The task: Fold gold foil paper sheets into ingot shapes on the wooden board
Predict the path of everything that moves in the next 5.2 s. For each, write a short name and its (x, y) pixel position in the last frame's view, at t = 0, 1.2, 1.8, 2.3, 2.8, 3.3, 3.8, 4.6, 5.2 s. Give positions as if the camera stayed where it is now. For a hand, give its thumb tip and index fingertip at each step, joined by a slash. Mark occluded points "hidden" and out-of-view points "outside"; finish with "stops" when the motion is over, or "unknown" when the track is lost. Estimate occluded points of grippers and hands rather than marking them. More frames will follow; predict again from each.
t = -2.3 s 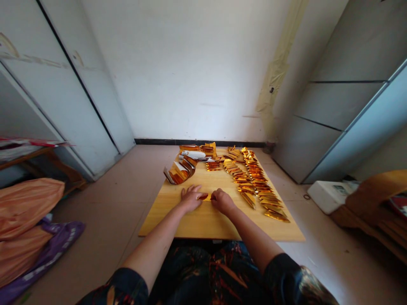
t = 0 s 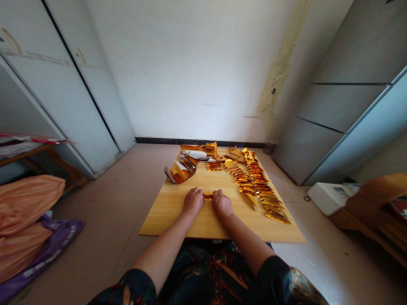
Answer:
folded gold foil strip: (208, 197) (208, 197) (209, 196) (210, 196) (210, 196) (211, 195) (211, 194) (212, 194) (213, 188)
right hand: (216, 196)/(214, 198) (215, 195)/(214, 196) (217, 195)/(216, 196) (218, 195)/(217, 195) (218, 194)/(218, 195) (216, 197)/(218, 196) (213, 196)/(216, 196) (219, 197)/(219, 196) (221, 188)/(220, 190)

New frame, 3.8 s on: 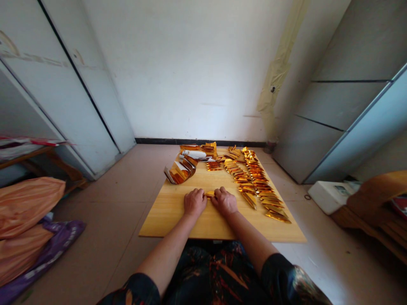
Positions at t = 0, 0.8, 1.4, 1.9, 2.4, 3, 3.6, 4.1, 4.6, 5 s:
folded gold foil strip: (211, 194) (212, 194) (213, 187) (216, 176) (215, 173) stops
left hand: (204, 196)/(203, 195) (205, 195)/(203, 196) (204, 190)/(203, 192) (207, 177)/(206, 180) (208, 174)/(207, 177) (209, 173)/(207, 173) (210, 173)/(207, 174) (210, 173)/(207, 172) (198, 180)/(196, 182) (180, 182)/(179, 183)
right hand: (213, 196)/(216, 196) (219, 196)/(219, 195) (221, 188)/(220, 190) (222, 176)/(222, 179) (222, 173)/(222, 175) (221, 172)/(221, 174) (220, 172)/(221, 174) (220, 172)/(222, 173) (223, 178)/(221, 177) (216, 189)/(215, 192)

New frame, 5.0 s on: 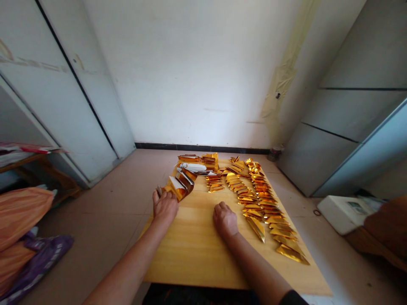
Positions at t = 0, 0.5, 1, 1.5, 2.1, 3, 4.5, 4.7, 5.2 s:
gold foil sheet with white backing: (162, 195) (161, 193) (162, 193) (163, 191) (200, 205) (207, 223) (210, 222) (212, 220) (212, 218)
left hand: (176, 201)/(175, 201) (175, 199)/(178, 200) (175, 198)/(177, 202) (175, 195)/(177, 197) (201, 210)/(199, 210) (195, 222)/(191, 207) (203, 210)/(208, 209) (210, 224)/(212, 216) (204, 227)/(206, 228)
right hand: (217, 210)/(216, 213) (217, 211)/(216, 213) (217, 210)/(216, 213) (217, 210)/(216, 213) (216, 204)/(210, 209) (225, 220)/(220, 211) (220, 225)/(221, 223) (222, 225)/(222, 224) (230, 233)/(223, 219)

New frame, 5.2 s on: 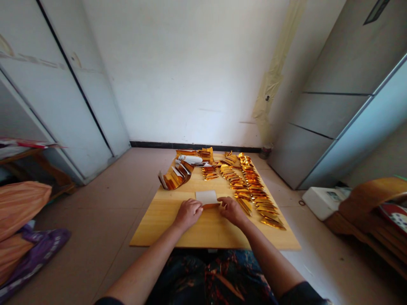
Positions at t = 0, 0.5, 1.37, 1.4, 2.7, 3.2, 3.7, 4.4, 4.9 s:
left hand: (200, 208)/(203, 209) (201, 197)/(200, 196) (199, 203)/(200, 197) (199, 203)/(200, 196) (201, 202)/(202, 196) (201, 203)/(202, 197) (203, 199)/(201, 199) (202, 202)/(202, 197) (201, 203)/(202, 198)
right hand: (223, 212)/(217, 202) (214, 192)/(213, 194) (212, 191)/(214, 193) (212, 191)/(214, 193) (214, 196)/(214, 193) (215, 195)/(214, 193) (214, 196)/(214, 193) (218, 188)/(215, 185) (210, 201)/(207, 202)

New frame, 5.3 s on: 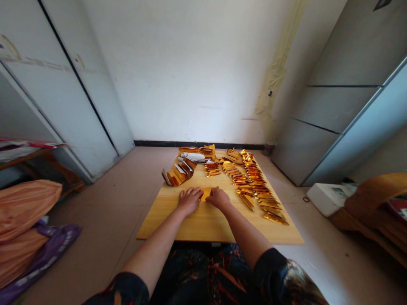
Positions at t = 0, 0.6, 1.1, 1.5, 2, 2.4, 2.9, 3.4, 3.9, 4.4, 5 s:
left hand: (198, 199)/(204, 193) (198, 199)/(204, 193) (198, 199)/(204, 192) (205, 202)/(204, 192) (205, 203)/(205, 192) (205, 202)/(206, 193) (203, 200)/(208, 196) (204, 200)/(208, 200) (203, 195)/(205, 190) (204, 196)/(204, 195) (207, 197)/(209, 200)
right hand: (208, 199)/(210, 197) (219, 200)/(218, 197) (213, 201)/(212, 198) (214, 199)/(213, 200) (215, 198)/(216, 200) (215, 197)/(216, 199) (215, 202)/(214, 201) (218, 200)/(215, 202) (218, 193)/(218, 189) (218, 194)/(219, 190) (218, 196)/(218, 198)

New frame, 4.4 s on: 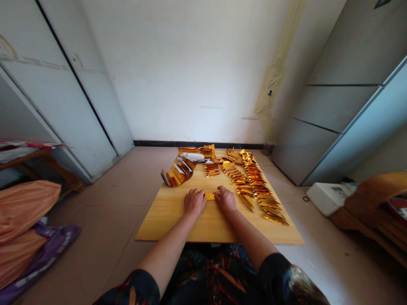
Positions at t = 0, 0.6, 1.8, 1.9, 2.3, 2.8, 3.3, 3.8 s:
right hand: (218, 194)/(218, 190) (217, 196)/(217, 198) (203, 198)/(211, 193) (202, 198)/(211, 192) (213, 201)/(214, 195) (222, 199)/(219, 191) (220, 197)/(217, 197) (219, 199)/(217, 202)

